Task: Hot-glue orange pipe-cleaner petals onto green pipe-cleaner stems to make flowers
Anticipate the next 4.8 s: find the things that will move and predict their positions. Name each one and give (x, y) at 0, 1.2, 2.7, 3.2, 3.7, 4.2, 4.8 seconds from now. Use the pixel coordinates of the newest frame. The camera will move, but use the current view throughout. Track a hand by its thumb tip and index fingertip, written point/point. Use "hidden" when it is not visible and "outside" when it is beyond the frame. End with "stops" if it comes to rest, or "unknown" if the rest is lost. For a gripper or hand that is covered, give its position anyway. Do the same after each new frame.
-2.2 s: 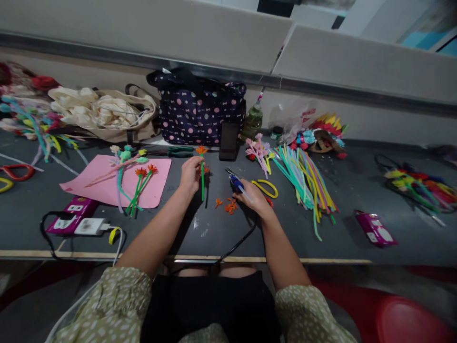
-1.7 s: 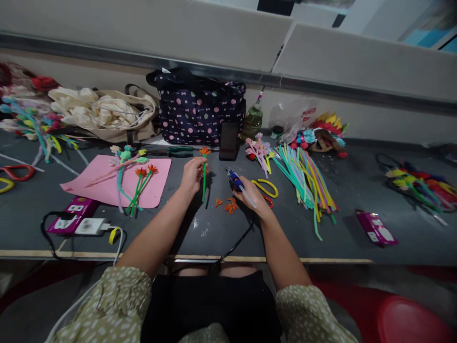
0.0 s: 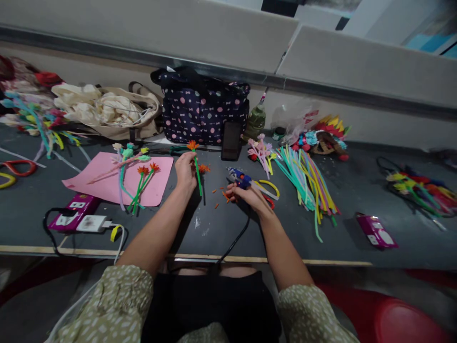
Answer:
blue hot glue gun: (241, 178) (236, 182) (246, 175) (259, 171) (250, 173) (245, 175) (243, 176)
orange pipe-cleaner flower with green stem: (196, 165) (197, 165) (208, 171) (215, 185) (216, 189) stops
left hand: (197, 154)/(194, 157) (197, 155)/(194, 157) (212, 161)/(210, 162) (224, 178)/(222, 180) (227, 182)/(224, 185) stops
right hand: (229, 190)/(230, 188) (228, 193)/(231, 192) (235, 183)/(238, 183) (243, 174)/(245, 176) (240, 178)/(243, 178) (237, 180)/(241, 180) (237, 180)/(241, 182)

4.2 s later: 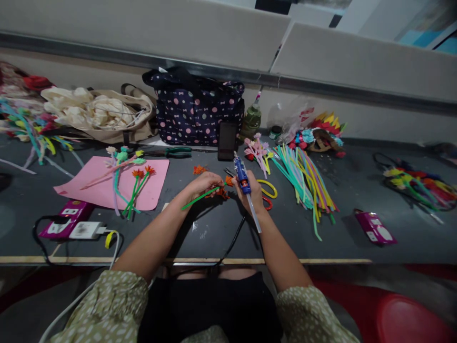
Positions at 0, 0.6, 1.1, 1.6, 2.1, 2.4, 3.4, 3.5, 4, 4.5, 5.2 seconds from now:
blue hot glue gun: (241, 175) (239, 176) (239, 177) (252, 173) (247, 174) (245, 174) (235, 181) (235, 180) (236, 180) (234, 181) (233, 177)
orange pipe-cleaner flower with green stem: (212, 191) (212, 191) (212, 193) (219, 174) (215, 168) (208, 166) (202, 166) (202, 165) (202, 166) (199, 162) (190, 166)
left hand: (223, 185)/(222, 187) (222, 185)/(222, 188) (223, 185)/(223, 188) (223, 170)/(220, 171) (216, 164)/(216, 164) (212, 158)/(210, 162) (206, 158)/(202, 160) (205, 158)/(201, 160) (206, 162)/(204, 163) (202, 156)/(197, 159) (190, 152)/(189, 155)
right hand: (233, 181)/(237, 180) (234, 181)/(237, 183) (236, 184)/(238, 182) (241, 175)/(244, 177) (238, 177)/(240, 179) (236, 178)/(239, 180) (228, 184)/(232, 186) (228, 184)/(232, 187) (228, 184)/(231, 186) (226, 186)/(230, 188) (228, 188)/(227, 181)

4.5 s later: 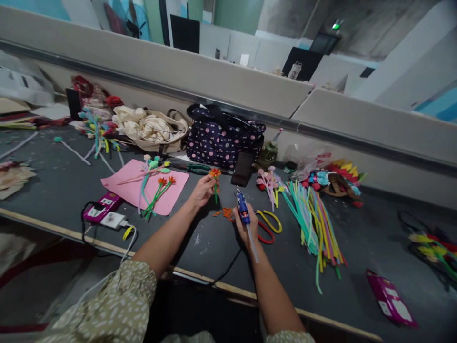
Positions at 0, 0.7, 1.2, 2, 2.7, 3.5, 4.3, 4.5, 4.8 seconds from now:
blue hot glue gun: (242, 207) (242, 203) (239, 203) (239, 229) (207, 217) (198, 215) (201, 203) (202, 199) (195, 201)
orange pipe-cleaner flower with green stem: (216, 184) (207, 185) (207, 185) (211, 187) (201, 181) (202, 180) (163, 161) (152, 176) (138, 207)
left hand: (219, 180)/(214, 180) (210, 173)/(208, 175) (211, 175)/(209, 178) (213, 173)/(210, 176) (201, 169)/(199, 172) (202, 169)/(198, 172) (159, 144)/(162, 151) (150, 162)/(151, 166) (139, 192)/(140, 193)
right hand: (234, 210)/(237, 212) (235, 212)/(236, 205) (236, 210)/(239, 204) (240, 240)/(243, 229) (209, 227)/(211, 216) (200, 225)/(204, 216) unknown

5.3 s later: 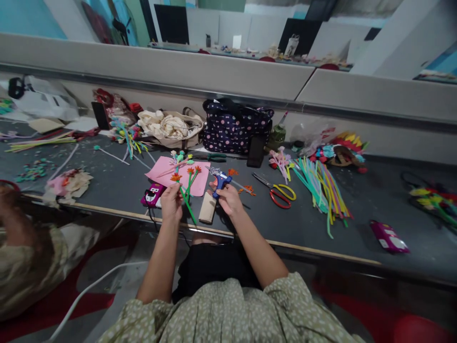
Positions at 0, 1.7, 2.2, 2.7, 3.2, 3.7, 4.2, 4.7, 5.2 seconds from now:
blue hot glue gun: (221, 180) (230, 185) (201, 180) (199, 180) stops
orange pipe-cleaner flower with green stem: (183, 193) (191, 178) (175, 164) (177, 175) (209, 179) (238, 168) (247, 174) (249, 175) (231, 168)
pair of orange flowers with green stems: (191, 182) (195, 175) (186, 159) (190, 164) (223, 164) (253, 162) (258, 168) (271, 179) (251, 207)
left hand: (181, 184)/(180, 186) (200, 180)/(188, 180) (190, 171)/(177, 170) (193, 176)/(185, 173) (226, 174)/(217, 173) (252, 171)/(245, 170) (258, 177)/(252, 175) (255, 169)/(254, 174) (230, 156)/(233, 161)
right hand: (215, 191)/(219, 182) (224, 190)/(228, 190) (193, 177)/(196, 178) unknown

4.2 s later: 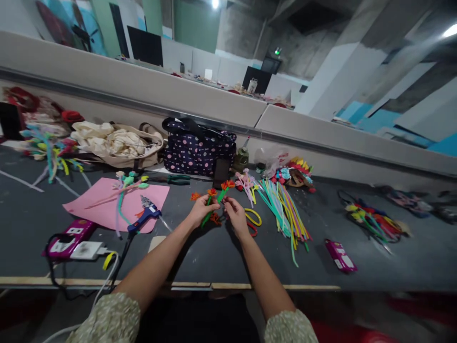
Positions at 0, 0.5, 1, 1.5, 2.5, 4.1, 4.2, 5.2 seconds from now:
orange pipe-cleaner flower with green stem: (209, 203) (212, 205) (190, 196) (193, 196) (184, 188) hidden (191, 190) (195, 189)
pair of orange flowers with green stems: (222, 195) (236, 208) (215, 243) (209, 240) stops
left hand: (221, 207)/(216, 203) (217, 198)/(218, 203) (189, 183)/(193, 188) (197, 185)/(196, 190) (186, 183)/(188, 188) unknown
right hand: (226, 203)/(224, 200) (235, 203)/(236, 206) (211, 238)/(218, 240) (213, 220)/(207, 213) (202, 202)/(201, 201) (219, 213)/(217, 212) (221, 211)/(219, 210) (211, 233)/(212, 235)

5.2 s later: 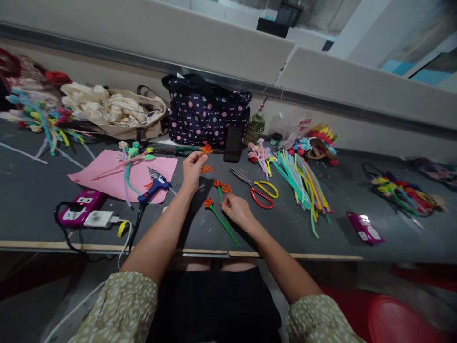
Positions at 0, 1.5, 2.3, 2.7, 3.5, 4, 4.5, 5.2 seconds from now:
orange pipe-cleaner flower with green stem: (204, 156) (197, 155) (199, 156) (204, 158) (199, 162) (203, 166) (209, 169) (208, 168)
right hand: (223, 204)/(225, 207) (208, 183)/(206, 182) (261, 192)/(263, 200) (319, 302)/(322, 303) (290, 252)/(283, 249) (237, 240)/(235, 244) (227, 241)/(223, 241) (246, 246)/(239, 243)

